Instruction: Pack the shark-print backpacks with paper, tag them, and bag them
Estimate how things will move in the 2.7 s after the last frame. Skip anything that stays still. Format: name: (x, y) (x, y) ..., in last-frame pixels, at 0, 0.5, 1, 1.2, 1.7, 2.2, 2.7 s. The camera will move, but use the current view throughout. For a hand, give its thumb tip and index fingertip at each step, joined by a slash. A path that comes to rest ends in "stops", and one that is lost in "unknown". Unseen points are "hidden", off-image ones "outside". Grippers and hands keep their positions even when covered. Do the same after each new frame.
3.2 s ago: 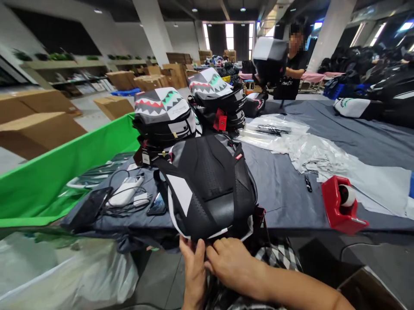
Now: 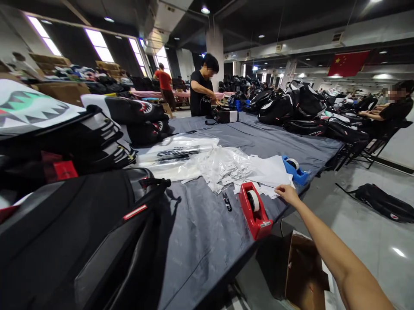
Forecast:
small translucent white sleeve: (272, 177) (272, 177) (302, 274) outside outside outside outside
right hand: (275, 189)/(277, 190) (275, 183)/(278, 187) (273, 236)/(281, 236) (234, 309)/(240, 283) outside (182, 299)/(211, 290) outside

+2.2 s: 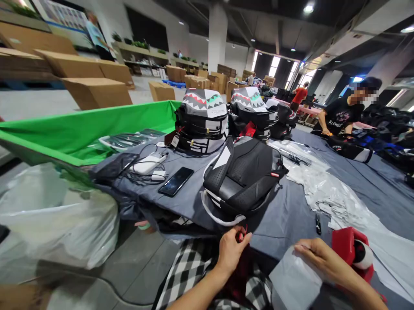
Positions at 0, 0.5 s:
red hang tag: (242, 257) (232, 270)
small translucent white sleeve: (294, 281) (266, 279)
right hand: (290, 244)/(298, 263) (250, 240)/(262, 246)

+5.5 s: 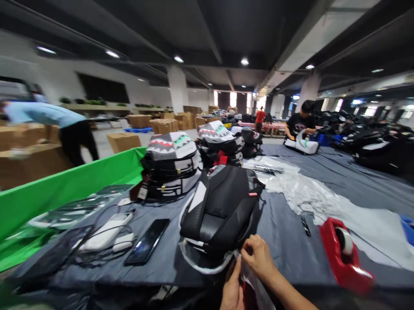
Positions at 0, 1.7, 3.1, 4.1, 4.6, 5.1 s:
black and white backpack: (223, 211) (223, 211) (223, 211) (223, 211) (234, 206) (234, 201)
small translucent white sleeve: (256, 286) (254, 294) (246, 272) hidden hidden hidden
left hand: (239, 256)/(238, 256) (240, 256)/(242, 255) (241, 254)/(238, 255) (180, 228)/(180, 233) (196, 182)/(191, 182) (187, 195)/(186, 201)
right hand: (245, 253)/(242, 257) (239, 249)/(242, 255) (241, 251)/(246, 258) (287, 255)/(288, 254) (226, 209)/(220, 204) (195, 202)/(199, 205)

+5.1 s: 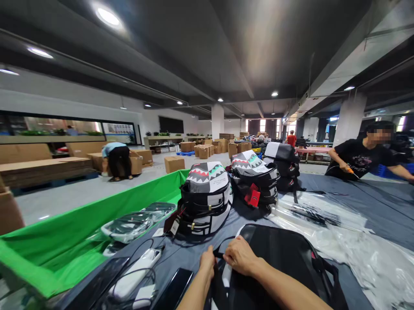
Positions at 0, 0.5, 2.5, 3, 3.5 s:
black and white backpack: (275, 269) (275, 283) (278, 297) (275, 300) outside
left hand: (217, 242)/(215, 252) (234, 213)/(229, 219) outside (263, 248)/(264, 236) (263, 254)/(262, 251)
right hand: (225, 259)/(230, 264) (234, 221)/(232, 221) (280, 242)/(283, 230) (290, 256)/(288, 244) (282, 259)/(283, 256)

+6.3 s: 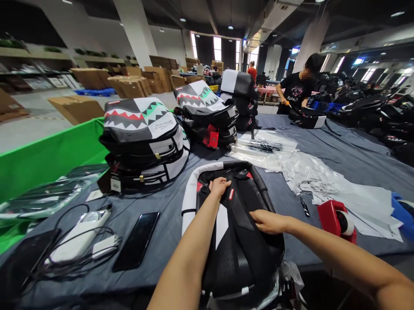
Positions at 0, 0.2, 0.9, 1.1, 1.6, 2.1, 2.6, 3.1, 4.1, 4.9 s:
black and white backpack: (233, 228) (230, 230) (231, 215) (233, 222) (231, 222) (240, 235) (234, 237) (230, 214) (229, 202) (231, 200)
left hand: (231, 182)/(228, 184) (230, 181)/(229, 182) (242, 254)/(237, 257) (240, 247)/(244, 242) (231, 225)/(237, 212) (257, 263)/(241, 222) (248, 253)/(242, 224) (238, 191)/(233, 178) stops
right hand: (250, 222)/(249, 225) (241, 244)/(240, 235) (230, 213)/(232, 220) (230, 228)/(230, 230) (233, 273)/(236, 265) (240, 194)/(238, 183) (236, 196)/(238, 182) (256, 166)/(253, 165) (256, 159)/(258, 160) (252, 154)/(253, 158)

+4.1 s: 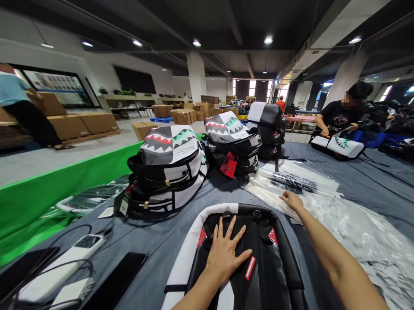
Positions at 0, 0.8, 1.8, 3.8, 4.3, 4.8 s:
black and white backpack: (236, 265) (239, 260) (233, 269) (234, 277) stops
large clear plastic bag: (294, 188) (292, 185) (279, 186) (324, 278) (413, 184) (401, 184)
left hand: (249, 253)/(245, 226) (249, 254)/(245, 226) (250, 250)/(245, 226) (217, 223)/(217, 220) (310, 284)/(312, 276) (317, 238)/(313, 227)
right hand: (280, 199)/(282, 201) (276, 191)/(277, 197) (284, 154)/(287, 165) unknown

